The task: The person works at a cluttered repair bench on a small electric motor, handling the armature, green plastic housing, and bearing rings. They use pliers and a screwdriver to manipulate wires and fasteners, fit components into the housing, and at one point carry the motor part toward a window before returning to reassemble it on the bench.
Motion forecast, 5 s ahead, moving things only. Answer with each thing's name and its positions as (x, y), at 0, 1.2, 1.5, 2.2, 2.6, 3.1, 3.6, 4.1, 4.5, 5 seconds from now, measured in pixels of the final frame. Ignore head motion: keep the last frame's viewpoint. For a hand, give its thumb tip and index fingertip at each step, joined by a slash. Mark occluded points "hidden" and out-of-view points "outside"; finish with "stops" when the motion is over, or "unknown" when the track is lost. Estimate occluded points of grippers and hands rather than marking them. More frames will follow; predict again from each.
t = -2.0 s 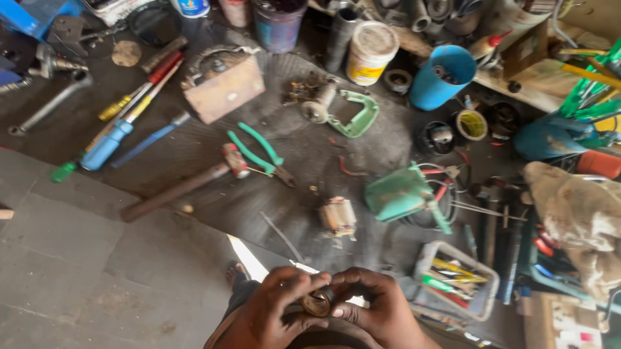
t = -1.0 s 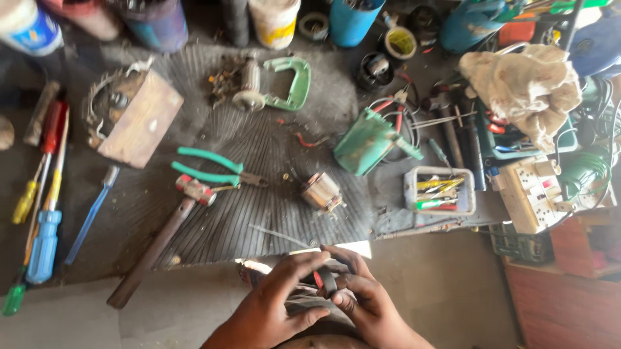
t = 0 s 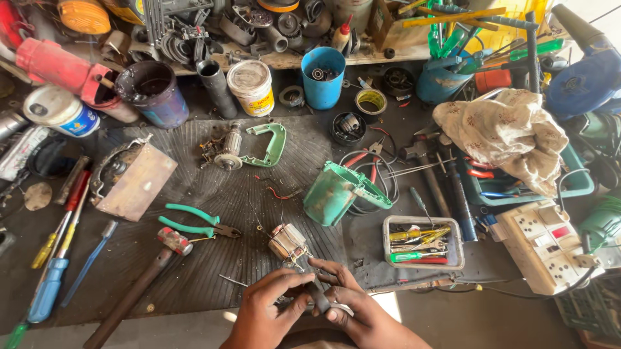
black electrical tape roll: (318, 296) (312, 280) (312, 279) (319, 269) (327, 271) (325, 276) (328, 272) (318, 274) (327, 270) (310, 290)
left hand: (307, 298)/(310, 277) (304, 278)/(307, 273) (303, 276)/(308, 280) (308, 277)/(304, 264) (312, 278)/(310, 266) (308, 278)/(308, 268) (309, 282)/(300, 265) (298, 276)/(298, 245) (306, 277)/(304, 266) (282, 276)/(289, 281)
right hand: (324, 319)/(316, 305) (322, 300)/(308, 293) (322, 296)/(308, 291) (323, 287)/(310, 273) (320, 294)/(316, 276) (315, 299)/(316, 281) (319, 297)/(320, 278) (316, 298)/(315, 281) (318, 294)/(320, 278) (315, 314)/(315, 297)

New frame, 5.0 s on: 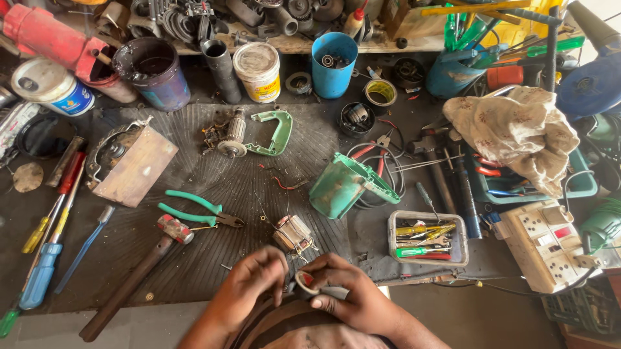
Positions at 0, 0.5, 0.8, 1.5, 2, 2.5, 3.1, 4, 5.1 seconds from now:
black electrical tape roll: (307, 282) (293, 276) (275, 241) (310, 238) (317, 238) (256, 179) (253, 261) (268, 250) (267, 255)
motor stator coil with wire leads: (294, 235) (294, 235) (294, 235) (291, 253) (289, 250) (288, 247) (289, 247) (291, 245) (294, 244)
left hand: (279, 267)/(286, 272) (285, 290)/(294, 282) (282, 261)/(284, 243) (296, 253)/(304, 238) (294, 247)/(309, 231) (246, 173)/(224, 196) (256, 285)/(248, 264) (275, 266)/(266, 251) (267, 273)/(266, 259)
right hand: (312, 306)/(312, 289) (299, 300)/(310, 281) (321, 257)/(323, 245) (303, 272)/(308, 257) (298, 265)/(300, 252) (287, 263)/(283, 256) (284, 264)/(280, 257) (277, 270)/(278, 256) (281, 268)/(288, 254)

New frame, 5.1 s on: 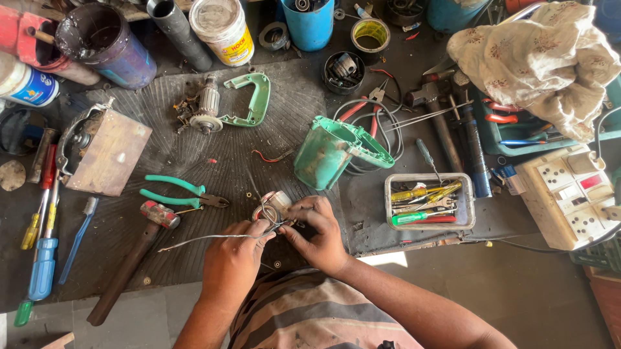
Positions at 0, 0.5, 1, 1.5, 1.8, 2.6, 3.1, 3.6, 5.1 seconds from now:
black electrical tape roll: (266, 218) (266, 221) (273, 238) (265, 227) (266, 228) (256, 231) (268, 227) stops
left hand: (268, 236)/(266, 222) (271, 238)/(266, 228) (275, 248)/(269, 237) (274, 241)/(265, 230) (274, 243)/(267, 231) (263, 245)/(253, 235) (277, 241)/(267, 231) (273, 242)/(265, 231) (271, 243)/(263, 232)

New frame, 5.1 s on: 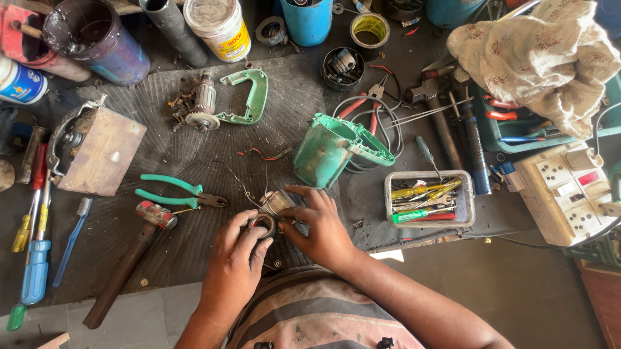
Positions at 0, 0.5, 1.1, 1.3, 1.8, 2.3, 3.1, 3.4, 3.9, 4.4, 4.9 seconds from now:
black electrical tape roll: (263, 226) (262, 226) (278, 234) (280, 214) (281, 225) (282, 234) (280, 232) (283, 207) (271, 219) (276, 228) (271, 223)
left hand: (270, 242)/(262, 231) (271, 242)/(262, 232) (276, 256)/(271, 230) (277, 234)/(269, 211) (265, 239)/(262, 217) (263, 230)/(285, 212) (265, 243)/(269, 215) (287, 221)/(280, 197) (276, 236)/(271, 190) (272, 242)/(269, 223) (275, 240)/(263, 223)

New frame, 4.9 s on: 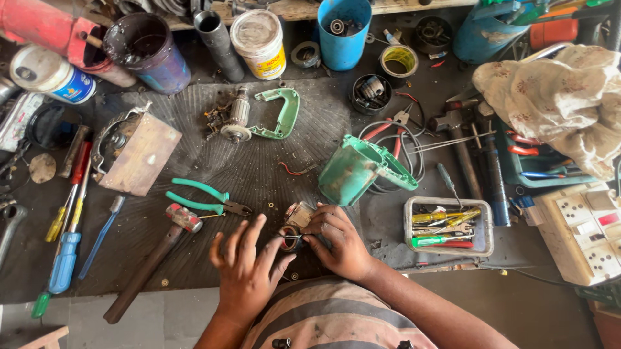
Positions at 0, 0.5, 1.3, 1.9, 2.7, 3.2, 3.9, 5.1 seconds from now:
black electrical tape roll: (288, 238) (289, 250) (291, 253) (294, 261) (290, 254) (291, 257) (284, 244) (287, 257)
left hand: (291, 256)/(280, 239) (286, 259)/(287, 252) (276, 260)/(276, 249) (290, 285)/(285, 267) (283, 263)/(278, 255) (283, 283)/(280, 266) (297, 275)/(278, 248) (304, 275)/(281, 250)
right hand: (305, 241)/(305, 232) (303, 242)/(303, 234) (303, 246)/(293, 234) (302, 249)/(298, 237) (302, 254)/(294, 238) (299, 249)/(297, 238) (302, 250)/(294, 235) (301, 245)/(297, 240)

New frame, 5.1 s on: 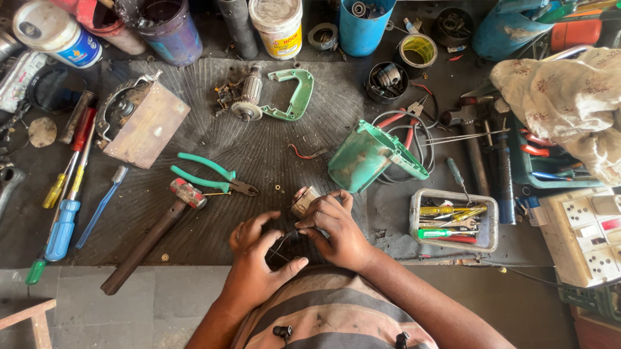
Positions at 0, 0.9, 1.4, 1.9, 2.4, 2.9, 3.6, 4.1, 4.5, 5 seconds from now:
black electrical tape roll: (288, 244) (290, 222) hidden hidden hidden hidden hidden hidden hidden hidden
motor stator coil with wire leads: (306, 202) (309, 199) (312, 196) (314, 201) (317, 203) (315, 205) (325, 211) (331, 219) (328, 232) (324, 239)
left hand: (305, 263)/(283, 237) (272, 257)/(252, 247) (303, 224)/(291, 198) (293, 233)/(293, 228) (307, 243)/(302, 246) (292, 245)/(279, 213) (319, 217)/(317, 213) (320, 203)/(318, 203) (326, 226)/(325, 220) (326, 238)/(324, 233)
right hand: (304, 233)/(300, 227) (300, 220)/(296, 212) (304, 217)/(300, 208) (300, 233)/(302, 222) (306, 229)/(308, 225) (310, 223)/(307, 218) (328, 234)/(338, 220) (323, 241)/(347, 200) (325, 246)/(341, 207) (324, 261)/(329, 217)

